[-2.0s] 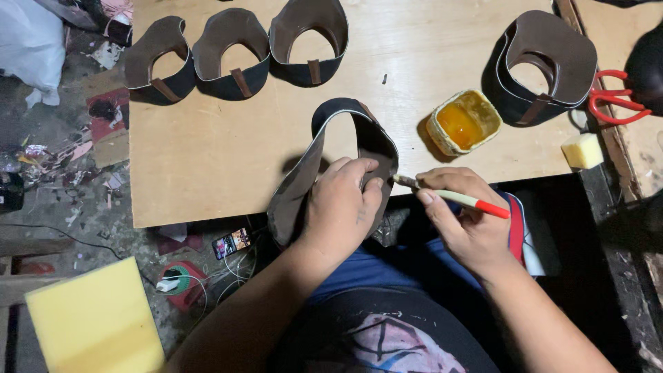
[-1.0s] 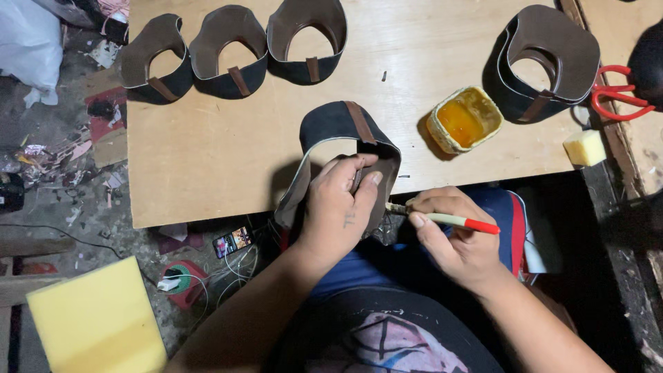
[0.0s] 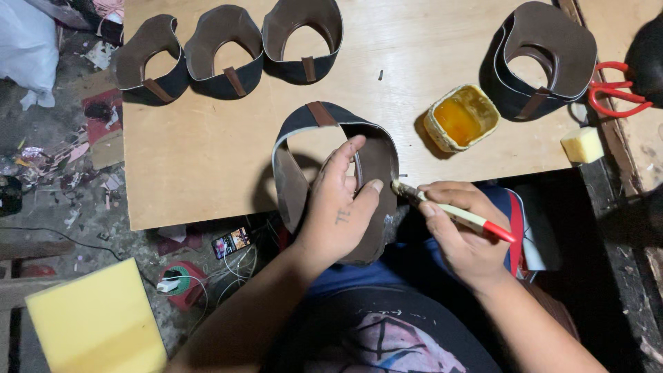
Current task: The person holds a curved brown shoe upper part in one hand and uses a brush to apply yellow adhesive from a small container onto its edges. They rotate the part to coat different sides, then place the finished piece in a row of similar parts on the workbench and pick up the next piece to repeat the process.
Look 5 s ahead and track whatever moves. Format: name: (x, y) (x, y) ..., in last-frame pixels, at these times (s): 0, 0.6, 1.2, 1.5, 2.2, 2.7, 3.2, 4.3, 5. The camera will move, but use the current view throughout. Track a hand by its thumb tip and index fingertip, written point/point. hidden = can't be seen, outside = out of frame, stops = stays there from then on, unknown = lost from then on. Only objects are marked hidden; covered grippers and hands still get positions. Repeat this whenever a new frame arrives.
glue brush with cream and red handle: (454, 212) (454, 239) (446, 218) (443, 253) (505, 137) (496, 135) stops
black shoe upper with brown lining: (336, 178) (326, 178) (337, 175) (320, 175) (342, 179) (353, 185) (392, 77) (389, 12) (384, 35)
left hand: (375, 186)/(361, 140) (370, 180)/(351, 133) (377, 182)/(362, 136) (366, 175)/(344, 128) (364, 205)/(365, 202) (364, 217)/(369, 214) (328, 198)/(343, 190) (325, 240)/(336, 233) (326, 236)/(338, 227)
right hand: (429, 210)/(436, 202) (422, 232)/(430, 222) (421, 213)/(425, 201) (413, 247)/(418, 236) (518, 114)/(498, 126) (469, 163)/(457, 165) (456, 129)/(443, 129) outside/(404, 39) outside/(428, 26)

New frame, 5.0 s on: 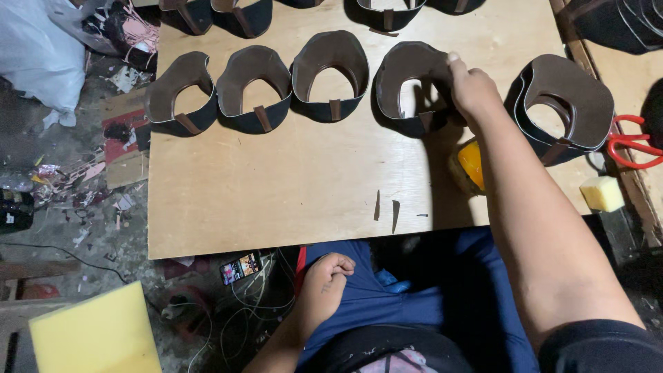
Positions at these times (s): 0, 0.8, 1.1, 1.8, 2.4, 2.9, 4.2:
black shoe upper with brown lining: (566, 105) (566, 102) (580, 92) (436, 192) (401, 289) (433, 237) (402, 270)
left hand: (343, 271)/(355, 262) (345, 266)/(353, 259) (346, 263)/(352, 257) (386, 250)/(385, 216) (345, 233)/(361, 218) (347, 231)/(360, 233) (381, 254)/(391, 245)
right hand: (447, 37)/(449, 73) (528, 123)/(536, 114) (569, 100)/(572, 93) (480, 242)/(520, 202) (435, 281)/(433, 248) (513, 225)/(468, 235) (417, 251)/(404, 244)

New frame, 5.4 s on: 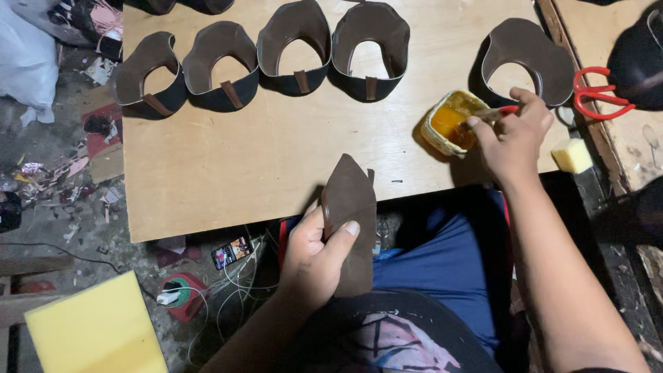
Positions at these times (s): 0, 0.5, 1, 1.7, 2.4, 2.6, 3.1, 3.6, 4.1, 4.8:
glue brush with cream and red handle: (487, 117) (487, 147) (480, 197) (463, 216) (471, 204) (449, 213) (438, 231) (492, 115) (489, 134) (451, 212)
black shoe upper with brown lining: (349, 224) (350, 229) (364, 230) (362, 225) (362, 221) (357, 217) (353, 217) (341, 205) (330, 191) (352, 187)
left hand: (353, 228)/(363, 205) (348, 216)/(362, 206) (366, 222)/(378, 199) (362, 216)/(372, 191) (366, 218)/(375, 195) (361, 211)/(368, 192) (353, 202)/(362, 180) (351, 236)/(335, 173) (338, 205)/(331, 170) (361, 207)/(351, 184)
right hand: (468, 115)/(487, 115) (467, 155)/(465, 153) (445, 204)/(446, 188) (430, 224)/(431, 212) (433, 211)/(437, 198) (416, 218)/(417, 214) (408, 240)/(410, 229) (467, 123)/(479, 113) (468, 140)/(473, 142) (417, 218)/(420, 206)

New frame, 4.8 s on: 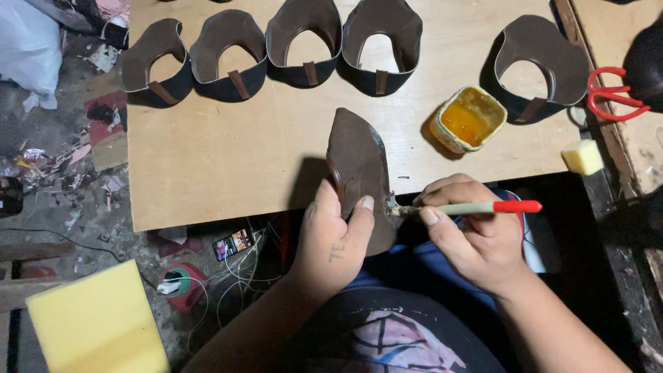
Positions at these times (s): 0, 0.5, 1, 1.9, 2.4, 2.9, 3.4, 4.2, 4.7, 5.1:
glue brush with cream and red handle: (463, 209) (459, 228) (460, 219) (504, 201) (495, 221) (483, 229) (477, 234) (485, 222) (516, 156) (489, 117)
black shoe upper with brown lining: (360, 181) (344, 183) (348, 172) (378, 182) (365, 172) (356, 170) (351, 167) (366, 213) (366, 204) (352, 202)
left hand: (369, 202)/(359, 179) (345, 188)/(333, 154) (381, 227)/(358, 167) (384, 245)/(373, 181) (376, 231)/(378, 197) (367, 216)/(377, 200) (361, 206)/(376, 199) (375, 222)/(385, 199) (376, 234)/(378, 187) (370, 220)/(372, 195)
right hand: (426, 215)/(430, 203) (428, 231)/(437, 203) (434, 239)/(449, 199) (479, 198)/(470, 188) (461, 212)/(453, 210) (453, 224)/(445, 218) (446, 230)/(441, 225) (461, 226)/(453, 211) (493, 151)/(489, 147) (469, 118)/(502, 92)

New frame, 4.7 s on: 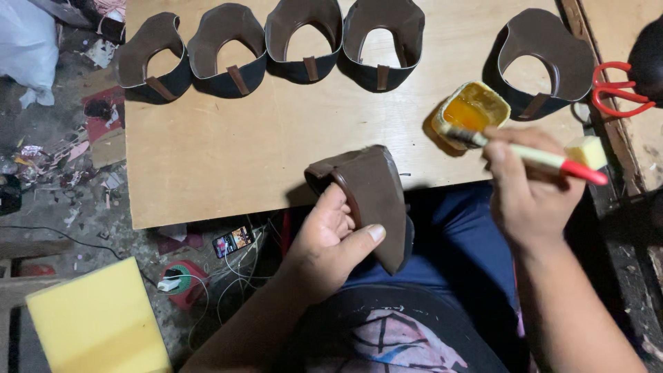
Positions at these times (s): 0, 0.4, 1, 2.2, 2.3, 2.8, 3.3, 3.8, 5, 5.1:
glue brush with cream and red handle: (520, 152) (492, 113) (488, 195) (492, 178) (492, 187) (454, 196) (491, 206) (485, 190) (488, 197) (493, 197)
black shoe upper with brown lining: (368, 202) (353, 200) (368, 209) (371, 197) (362, 178) (361, 184) (363, 190) (367, 193) (363, 196) (363, 197)
left hand: (378, 232)/(380, 184) (372, 218)/(373, 192) (379, 200)/(387, 184) (376, 200)/(379, 157) (373, 206)/(363, 147) (389, 206)/(387, 177) (383, 206)/(386, 186) (386, 205)/(385, 171) (379, 207)/(387, 197) (381, 208)/(388, 196)
right hand: (497, 147)/(492, 144) (472, 113)/(505, 87) (458, 203)/(459, 185) (458, 179)/(460, 160) (454, 185)/(460, 158) (436, 213)/(439, 175) (478, 209)/(463, 193) (471, 195)/(466, 171) (458, 200)/(451, 193) (460, 202)/(454, 191)

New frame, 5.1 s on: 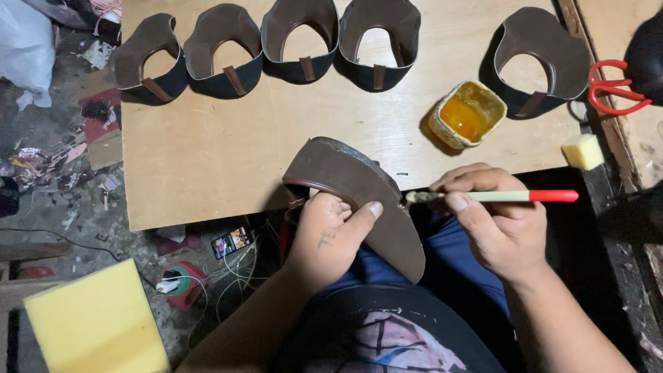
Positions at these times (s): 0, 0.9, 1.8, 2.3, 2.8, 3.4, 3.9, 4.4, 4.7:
glue brush with cream and red handle: (490, 196) (447, 213) (470, 217) (465, 202) (483, 211) (495, 218) (487, 217) (492, 111) (502, 120)
black shoe upper with brown lining: (359, 197) (348, 199) (358, 206) (350, 202) (357, 207) (353, 208) (355, 207) (352, 203) (345, 205)
left hand: (378, 208)/(385, 196) (384, 216)/(385, 188) (379, 213)/(379, 213) (363, 200)/(365, 176) (375, 217)/(384, 187) (371, 216)/(380, 189) (369, 212)/(376, 183) (364, 211)/(371, 183) (355, 208)/(365, 187)
right hand: (456, 201)/(451, 191) (425, 233)/(431, 194) (438, 214)/(436, 204) (443, 235)/(455, 186) (462, 217)/(458, 192) (467, 211)/(461, 197) (469, 217)/(459, 202) (470, 114)/(493, 94) (482, 127)/(492, 117)

